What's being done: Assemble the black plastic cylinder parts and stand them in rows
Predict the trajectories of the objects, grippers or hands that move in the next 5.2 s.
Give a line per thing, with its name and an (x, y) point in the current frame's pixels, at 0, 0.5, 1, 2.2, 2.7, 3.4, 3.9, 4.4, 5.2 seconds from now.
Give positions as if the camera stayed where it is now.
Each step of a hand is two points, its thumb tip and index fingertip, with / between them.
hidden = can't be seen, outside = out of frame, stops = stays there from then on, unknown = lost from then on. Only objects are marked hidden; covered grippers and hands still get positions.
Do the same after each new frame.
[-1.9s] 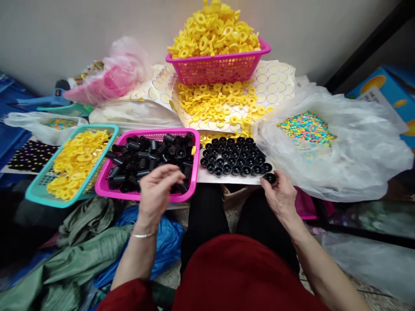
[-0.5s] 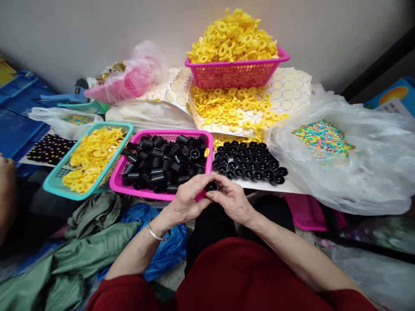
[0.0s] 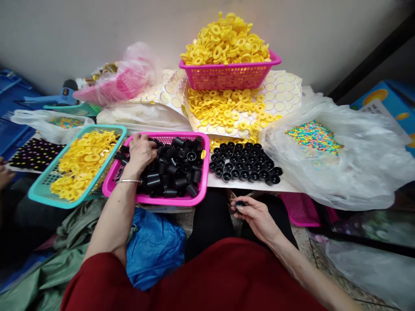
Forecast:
black plastic cylinder: (240, 205) (241, 199) (262, 197) (269, 208) (259, 205) (257, 203) (254, 204) (253, 204) (252, 206)
black plastic cylinder: hidden (155, 144) (231, 192) (168, 174) hidden hidden hidden hidden hidden
left hand: (157, 151)/(156, 149) (165, 148)/(156, 142) (240, 204)/(229, 182) (174, 172)/(167, 167) (165, 149)/(170, 147) (164, 149)/(169, 147) (153, 149)/(161, 144) (171, 147)/(175, 144) (162, 140)/(163, 138)
right hand: (237, 206)/(235, 200) (242, 202)/(237, 192) (256, 207)/(252, 188) (270, 212)/(268, 201) (259, 209)/(259, 199) (258, 207)/(257, 198) (255, 208)/(254, 199) (252, 208)/(252, 200) (250, 210)/(250, 202)

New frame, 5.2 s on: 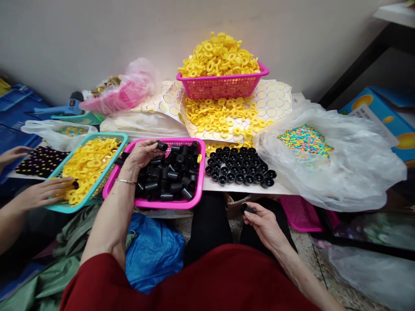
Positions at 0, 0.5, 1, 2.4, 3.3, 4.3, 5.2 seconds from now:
black plastic cylinder: (246, 208) (242, 206) (246, 207) (246, 209) (240, 208) (236, 203) (240, 206)
black plastic cylinder: (161, 146) (171, 149) hidden hidden hidden hidden hidden
left hand: (160, 145)/(161, 144) (174, 154)/(171, 145) unknown
right hand: (244, 212)/(245, 205) (240, 211)/(240, 201) (243, 212)/(244, 204) (243, 213)/(243, 205) (236, 211)/(238, 205) (233, 206)/(235, 201) (236, 208)/(238, 202)

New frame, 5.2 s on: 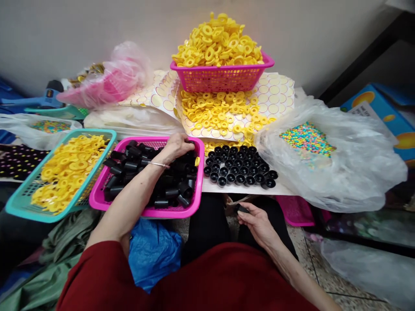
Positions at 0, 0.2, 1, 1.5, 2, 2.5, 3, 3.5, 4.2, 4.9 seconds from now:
black plastic cylinder: (241, 209) (241, 208) (234, 206) (234, 207) (238, 210) (246, 212) (240, 208) (241, 208) (258, 219) (264, 218)
black plastic cylinder: hidden hidden hidden hidden hidden hidden hidden (179, 150) (172, 188) hidden
left hand: (193, 145)/(190, 146) (179, 139)/(180, 142) unknown
right hand: (237, 212)/(238, 205) (238, 212)/(238, 205) (231, 210)/(233, 204) (230, 211)/(232, 205) (236, 215)/(236, 206) (242, 214)/(243, 206) (237, 212)/(239, 206) (237, 211)/(239, 204) (256, 226)/(253, 211) (264, 225)/(262, 213)

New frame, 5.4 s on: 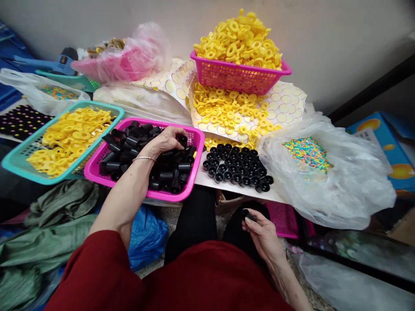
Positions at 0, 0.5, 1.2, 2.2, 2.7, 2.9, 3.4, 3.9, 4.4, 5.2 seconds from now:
black plastic cylinder: (247, 214) (245, 215) (246, 212) (254, 213) (247, 207) (255, 207) (269, 217) (263, 215) (258, 206) (289, 225)
black plastic cylinder: hidden hidden (185, 132) (160, 154) hidden hidden hidden hidden hidden hidden
black plastic cylinder: hidden hidden hidden hidden hidden hidden hidden (184, 134) (197, 150) (273, 218)
right hand: (245, 219)/(246, 211) (242, 219)/(244, 211) (244, 215)/(244, 206) (250, 216)/(252, 208) (243, 209)/(245, 203) (252, 210)/(252, 202) (267, 221)/(266, 211) (263, 218)/(261, 210) (253, 209)/(253, 197) (278, 228)/(278, 212)

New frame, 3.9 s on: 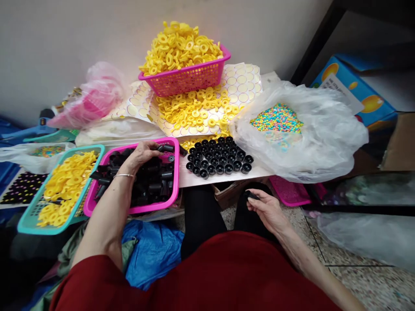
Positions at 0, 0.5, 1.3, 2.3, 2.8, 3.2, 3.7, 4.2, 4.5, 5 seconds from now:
black plastic cylinder: (250, 195) (237, 189) (263, 197) (234, 190) (230, 189) (229, 190) (234, 190) (234, 191) (235, 192) (237, 193)
black plastic cylinder: (160, 149) (167, 160) (246, 195) hidden hidden hidden hidden hidden hidden hidden
left hand: (165, 154)/(161, 150) (172, 167)/(167, 154) (253, 205)/(242, 188) (157, 160)/(158, 160) (156, 161)/(159, 162) unknown
right hand: (248, 199)/(249, 191) (232, 194)/(232, 182) (254, 203)/(253, 188) (231, 193)/(235, 186) (226, 192)/(229, 185) (225, 192)/(229, 186) (230, 193)/(233, 186) (231, 195)/(234, 188) (231, 194)/(233, 187) (233, 196)/(236, 189)

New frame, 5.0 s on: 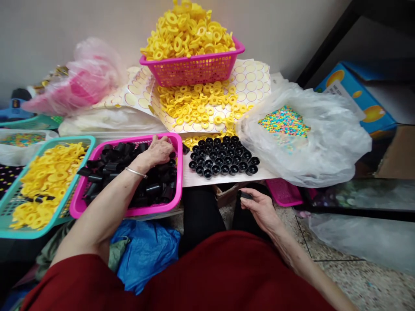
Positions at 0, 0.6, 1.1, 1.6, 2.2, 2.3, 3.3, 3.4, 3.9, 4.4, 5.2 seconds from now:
black plastic cylinder: (244, 195) (233, 195) (245, 200) (242, 196) (238, 195) (237, 196) (235, 200) (232, 200) (233, 198) (229, 196) (228, 196)
left hand: (164, 156)/(169, 157) (165, 177)/(158, 159) (155, 167)/(163, 156) (157, 150)/(152, 139) (156, 153)/(152, 143) (153, 158)/(153, 153) (158, 175)/(158, 161) (159, 175)/(160, 162) (134, 160)/(129, 156) (156, 163)/(160, 158) (146, 157)/(149, 152)
right hand: (241, 199)/(241, 190) (230, 203)/(228, 190) (242, 204)/(241, 196) (239, 200)/(239, 192) (235, 199)/(236, 191) (234, 199)/(235, 192) (231, 204)/(231, 195) (228, 205)/(228, 194) (229, 202)/(229, 194) (226, 199)/(228, 192) (224, 199)/(226, 192)

